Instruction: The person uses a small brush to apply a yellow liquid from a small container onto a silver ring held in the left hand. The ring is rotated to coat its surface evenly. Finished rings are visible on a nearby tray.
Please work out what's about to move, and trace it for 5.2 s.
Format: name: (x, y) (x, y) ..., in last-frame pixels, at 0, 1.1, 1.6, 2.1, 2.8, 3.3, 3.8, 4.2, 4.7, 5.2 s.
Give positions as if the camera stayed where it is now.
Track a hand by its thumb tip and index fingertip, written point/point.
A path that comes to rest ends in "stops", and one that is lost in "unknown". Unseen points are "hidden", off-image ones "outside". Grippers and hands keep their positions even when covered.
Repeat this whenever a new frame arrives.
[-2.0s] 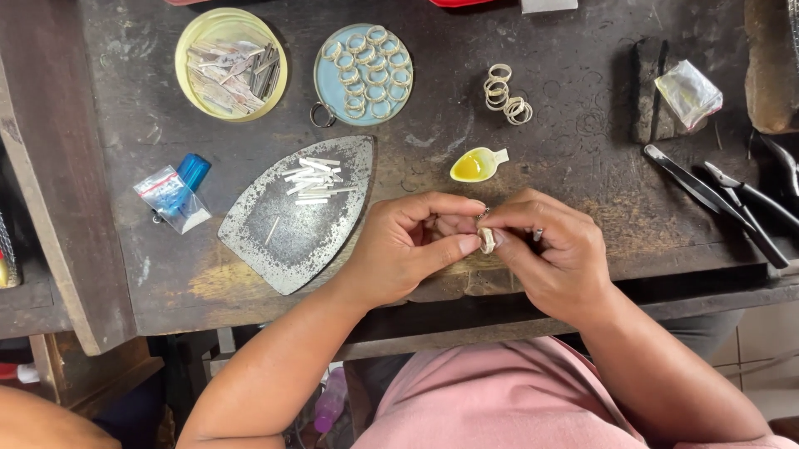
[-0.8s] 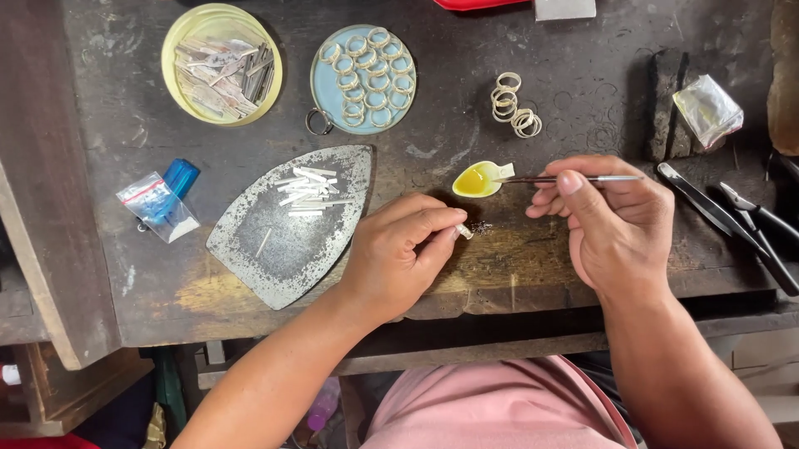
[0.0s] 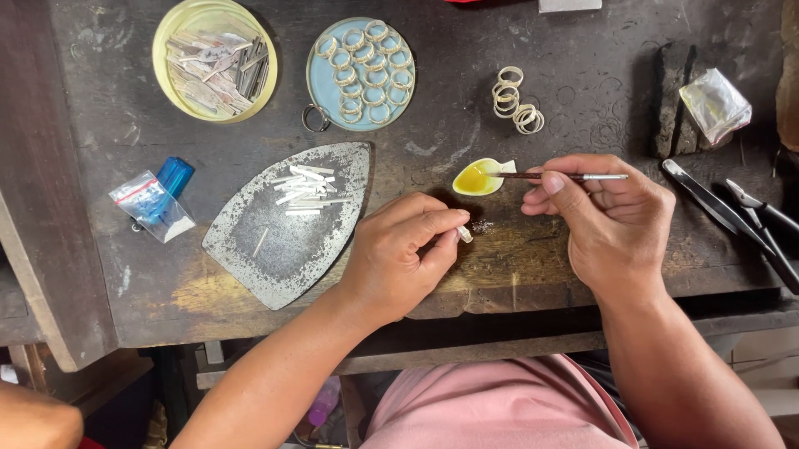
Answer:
small brush with dark red handle: (556, 176) (545, 226) (544, 228) (546, 226) (556, 223) (558, 210) (553, 212) (551, 214) (549, 215) (564, 217)
left hand: (454, 222)/(468, 216) (457, 234)/(471, 232) stops
right hand: (544, 176)/(546, 167) (543, 225)/(545, 237) (537, 228)/(535, 221) (543, 224)/(538, 220) (553, 222)/(548, 223) (551, 209)/(557, 205) (547, 210)/(551, 209) (542, 212)/(546, 211) (540, 211)/(545, 212) (567, 212)/(566, 211)

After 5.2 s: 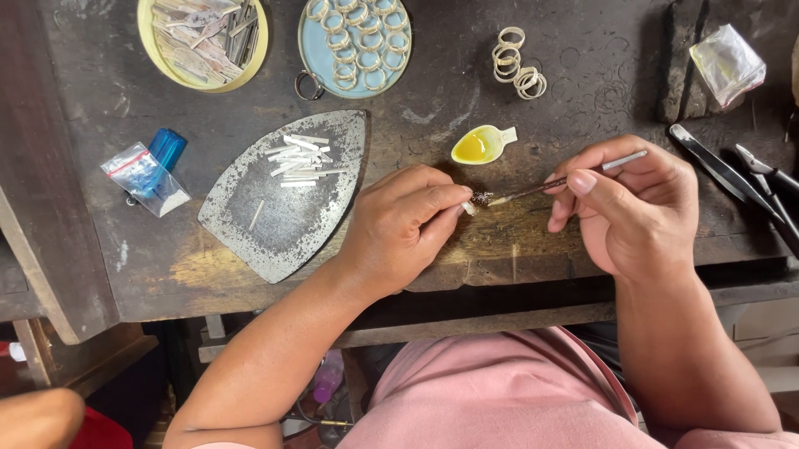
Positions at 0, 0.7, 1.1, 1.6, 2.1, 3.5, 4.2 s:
small brush with dark red handle: (566, 180) (546, 186) (546, 190) (549, 189) (556, 184) stops
right hand: (568, 175)/(568, 174) (545, 185)/(544, 181) (548, 195)/(546, 179) (551, 195)/(549, 181) (562, 182)/(561, 181) (557, 184)/(557, 188) (556, 184)/(556, 185)

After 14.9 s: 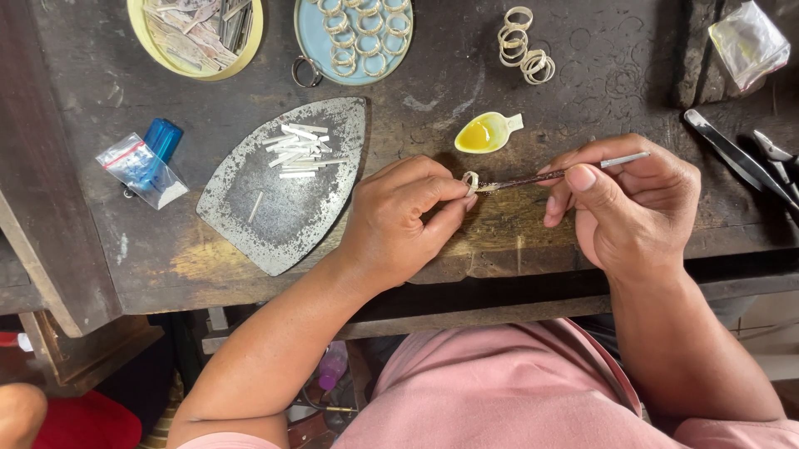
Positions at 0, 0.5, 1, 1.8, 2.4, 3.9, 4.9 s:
silver ring: (471, 182) (475, 183) (478, 187) (479, 185) (462, 183) (464, 173) (461, 168)
small brush with dark red handle: (563, 172) (563, 172) (566, 171) (565, 171) (572, 163) (564, 120) (581, 128)
left hand: (472, 192)/(465, 195) (470, 190)/(468, 189) (468, 190)/(470, 185) (468, 190)/(470, 185) (456, 190)/(455, 195) (457, 180)/(459, 174) (454, 178)/(456, 172)
right hand: (574, 172)/(569, 170) (573, 170)/(566, 171) (575, 170)/(569, 168) (570, 169)/(566, 167) (586, 158)/(581, 166) (566, 115)/(563, 113) (582, 129)/(578, 123)

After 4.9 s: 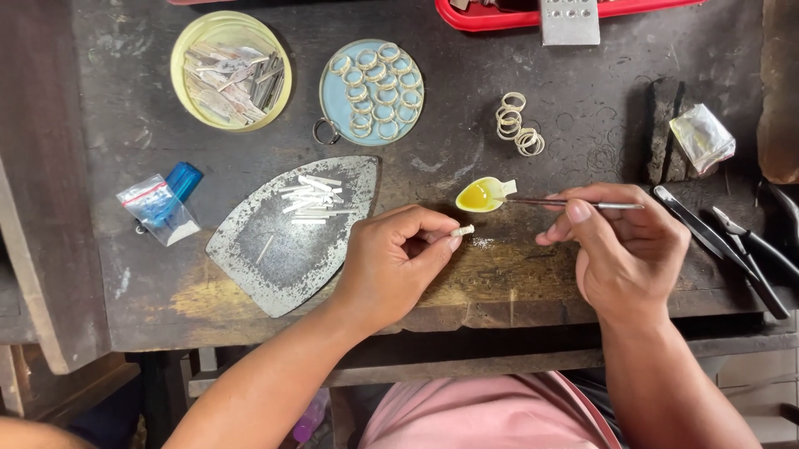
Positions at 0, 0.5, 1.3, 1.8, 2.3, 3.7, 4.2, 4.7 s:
small brush with dark red handle: (569, 203) (552, 237) (546, 237) (545, 237) (566, 211) (550, 241) stops
right hand: (571, 204)/(567, 198) (567, 243)/(557, 232) (557, 245)/(551, 232) (559, 244)/(552, 232) (570, 214)/(572, 205) (562, 247)/(557, 236) stops

